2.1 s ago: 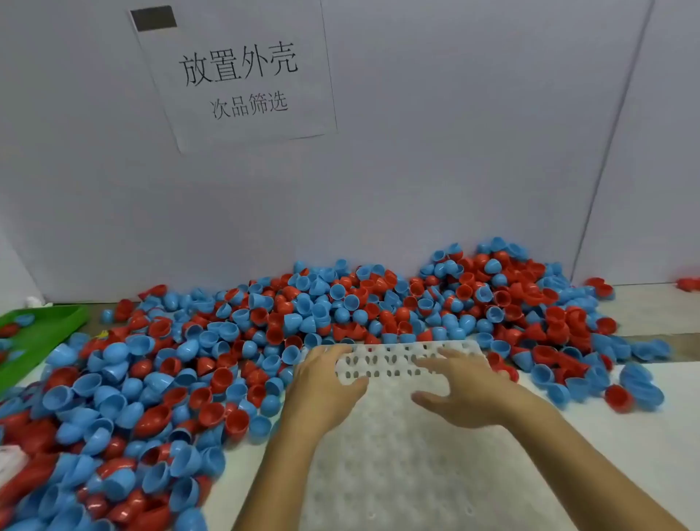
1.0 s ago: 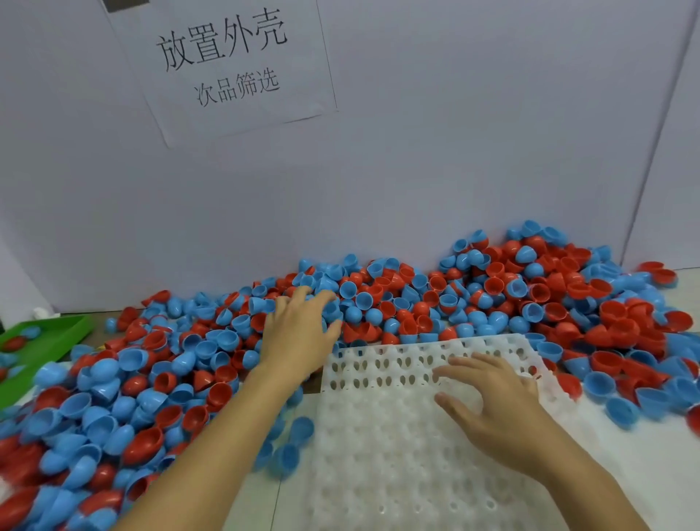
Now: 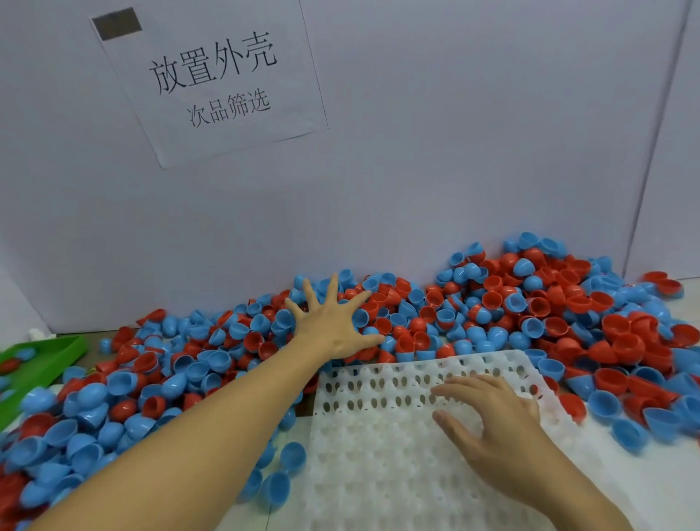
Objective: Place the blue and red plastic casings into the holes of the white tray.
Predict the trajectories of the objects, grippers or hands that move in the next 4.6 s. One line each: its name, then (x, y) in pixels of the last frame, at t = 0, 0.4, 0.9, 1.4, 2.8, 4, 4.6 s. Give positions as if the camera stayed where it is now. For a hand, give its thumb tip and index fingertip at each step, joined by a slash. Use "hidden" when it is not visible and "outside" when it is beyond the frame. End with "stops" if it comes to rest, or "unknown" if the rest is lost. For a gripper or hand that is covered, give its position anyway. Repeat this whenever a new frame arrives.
handful of blue and red casings: (323, 298) (326, 297) (335, 295) (327, 311) (345, 386) (304, 383) (276, 380)
pair of blue casings: hidden hidden hidden hidden (367, 368) (395, 372) (390, 432)
left hand: (384, 335)/(366, 288) (359, 324)/(353, 289) (350, 307)/(348, 282) (342, 290)/(334, 287) (356, 358)/(358, 349) (323, 359)/(326, 346) (289, 349)/(288, 349)
right hand: (429, 403)/(425, 382) (431, 403)/(427, 379) (431, 401)/(428, 375) (434, 402)/(429, 377) (379, 366)/(366, 368) (396, 365)/(387, 365) (388, 398)/(383, 403)

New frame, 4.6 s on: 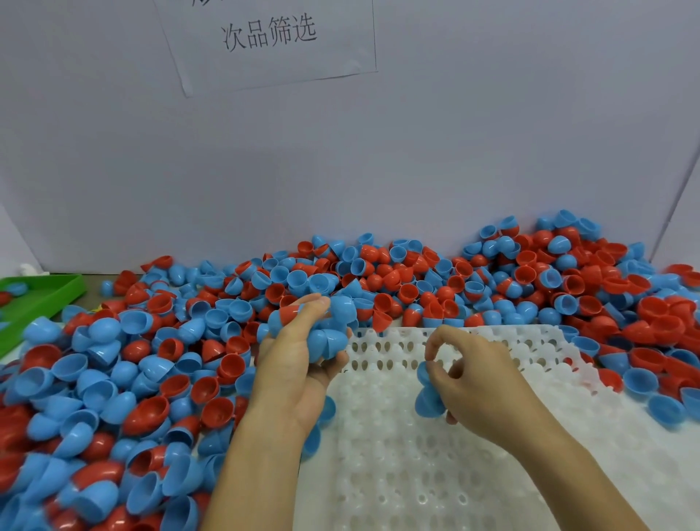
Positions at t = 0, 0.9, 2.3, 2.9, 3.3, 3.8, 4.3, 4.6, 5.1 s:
white perforated tray: (465, 432) (491, 434) stops
handful of blue and red casings: (319, 326) (312, 328) (341, 333) (332, 335) (333, 332) (341, 335) (351, 331) (344, 332) (342, 327)
pair of blue casings: (428, 391) (445, 408) hidden hidden hidden hidden hidden hidden hidden
pair of blue casings: hidden hidden (365, 310) (391, 351) stops
pair of blue casings: hidden hidden hidden hidden hidden (375, 336) (380, 312) (408, 324) (414, 349)
left hand: (332, 297)/(328, 298) (318, 294)/(317, 297) (364, 307)/(365, 303) (336, 284)/(348, 296) (329, 287)/(350, 301) (339, 297)/(358, 296) (366, 306)/(373, 302) (362, 308)/(360, 303) (355, 301)/(356, 297)
right hand: (426, 358)/(423, 362) (440, 406)/(430, 396) (371, 305)/(355, 307) (396, 353)/(386, 339) (362, 325)/(358, 310) (382, 326)/(371, 332) (389, 321)/(381, 312) (411, 316)/(403, 308) (423, 349)/(412, 345)

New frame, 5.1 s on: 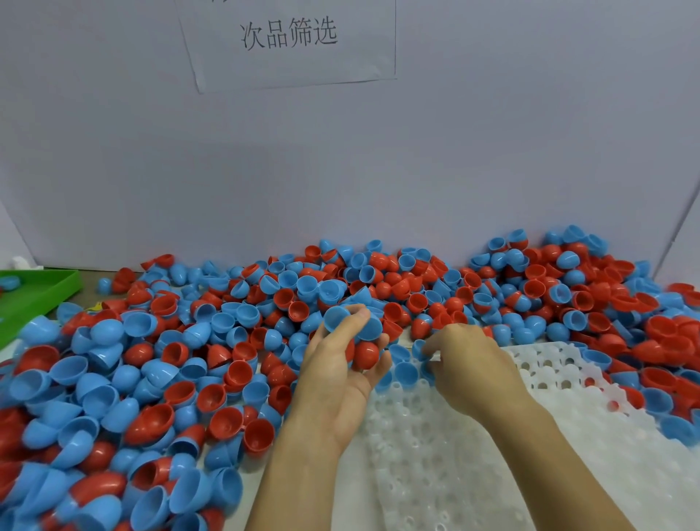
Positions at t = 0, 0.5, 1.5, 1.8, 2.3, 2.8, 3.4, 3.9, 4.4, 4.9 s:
handful of blue and red casings: (357, 337) (369, 343) (363, 351) (357, 343) (367, 348) (374, 349) (370, 347) (376, 344) (392, 346) (401, 334)
pair of blue casings: hidden (377, 329) (452, 357) (450, 357) hidden hidden (453, 360) stops
pair of red casings: hidden hidden (362, 351) (362, 340) (379, 344) (395, 324) (481, 347) (476, 359) stops
left hand: (372, 311)/(371, 307) (367, 302)/(383, 306) (364, 308)/(373, 309) (364, 308)/(376, 306) (371, 320)/(384, 310) (389, 315)/(395, 318) (366, 320)/(385, 305) (375, 323)/(388, 308) (426, 330)/(424, 326) (402, 317)/(399, 307)
right hand: (433, 361)/(422, 356) (382, 333)/(374, 305) (462, 358)/(446, 344) (455, 360)/(440, 341) (378, 329)/(376, 332) (404, 317)/(403, 327) (490, 348)/(483, 354) (482, 347)/(466, 338) (420, 324)/(403, 321) (407, 339)/(410, 334)

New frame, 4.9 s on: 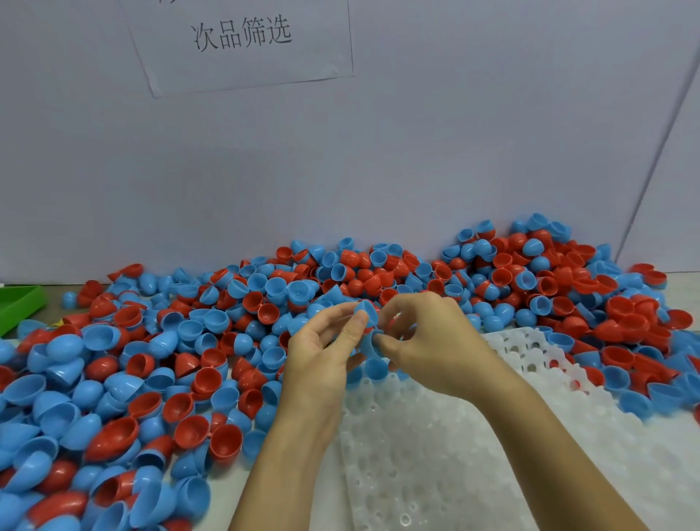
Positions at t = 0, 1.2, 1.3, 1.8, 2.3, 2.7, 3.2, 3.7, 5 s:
handful of red and blue casings: hidden hidden hidden (339, 284) (339, 279) (335, 250) (334, 239) (354, 327) (345, 337)
left hand: (364, 313)/(364, 304) (322, 317)/(338, 305) (332, 319)/(345, 303) (385, 307)/(353, 274) (361, 311)/(357, 270) (344, 241)/(345, 241) (340, 217)/(357, 222) (354, 285)/(367, 291) (348, 288)/(361, 290)
right hand: (373, 335)/(375, 329) (473, 328)/(452, 316) (463, 318)/(446, 309) (471, 298)/(457, 293) (465, 300)/(452, 294) (460, 299)/(449, 291) (459, 296)/(445, 290) (407, 264)/(400, 255) (365, 258)/(342, 281)

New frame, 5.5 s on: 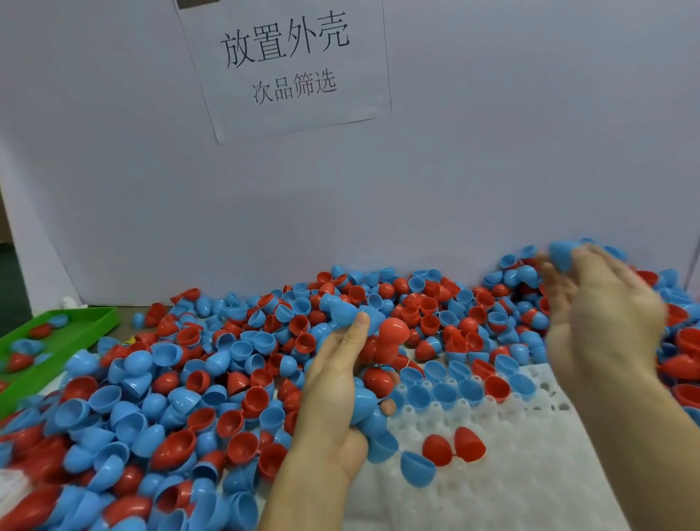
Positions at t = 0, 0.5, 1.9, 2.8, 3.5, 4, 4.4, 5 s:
handful of red and blue casings: (372, 361) (383, 362) (368, 357) (390, 387) (379, 379) (372, 378) stops
blue casing: (563, 256) (506, 228) hidden hidden hidden hidden hidden hidden
pair of blue casings: hidden hidden (360, 320) (433, 313) (532, 365) (536, 369) stops
red casing: (437, 450) (437, 450) (437, 450) (437, 450) (437, 450) (437, 450) (437, 450) (551, 355)
red casing: (469, 443) (469, 443) (469, 443) (469, 443) (469, 443) (469, 443) (463, 442) (578, 365)
left hand: (373, 315)/(386, 326) (378, 315)/(386, 327) (376, 324)/(376, 329) (405, 349)/(415, 341) (379, 331)/(391, 329) (368, 327)/(381, 324) (363, 329)/(381, 329) (366, 327)/(387, 333)
right hand: (571, 250)/(573, 242) (536, 208)/(526, 196) (404, 321)/(378, 315) (447, 314)/(431, 304) (555, 378)/(526, 361) (495, 377)/(475, 364) (462, 430)/(419, 419) (563, 355)/(538, 352)

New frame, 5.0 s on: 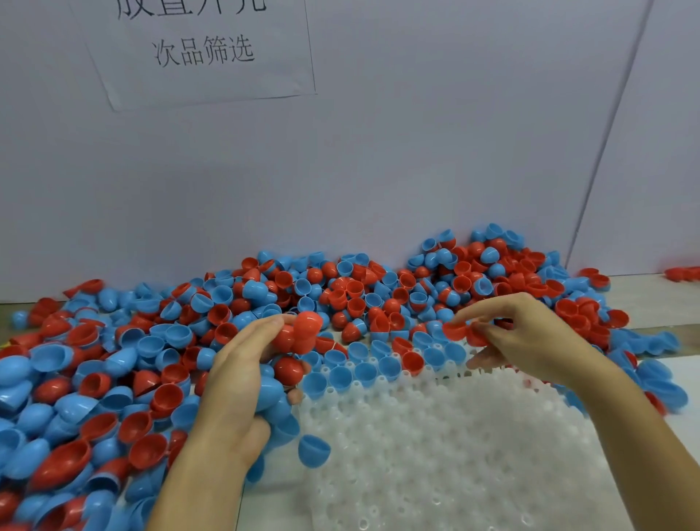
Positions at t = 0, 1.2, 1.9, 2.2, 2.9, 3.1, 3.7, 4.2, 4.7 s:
white perforated tray: (440, 443) (440, 443) (440, 443) (440, 443) (440, 443) (440, 443) (420, 436) (410, 434) (410, 434)
handful of red and blue casings: (288, 367) (308, 366) (323, 376) (328, 384) (307, 377) (304, 377) (260, 363) (268, 364) (250, 361)
pair of red casings: hidden (317, 324) (332, 322) (368, 300) (484, 334) stops
left hand: (284, 313)/(305, 318) (308, 313)/(326, 317) (327, 304)/(354, 330) (343, 313)/(361, 335) (308, 310)/(328, 318) (303, 309)/(326, 317) (253, 304)/(269, 304) (267, 323)/(274, 316) (249, 325)/(251, 320)
right hand: (466, 328)/(446, 327) (334, 324)/(323, 293) (330, 326)/(323, 310) (377, 289)/(364, 283) (500, 336)/(471, 328) (490, 329)/(465, 315) (361, 450)/(347, 401) (306, 343)/(303, 331) (300, 351)/(298, 353)

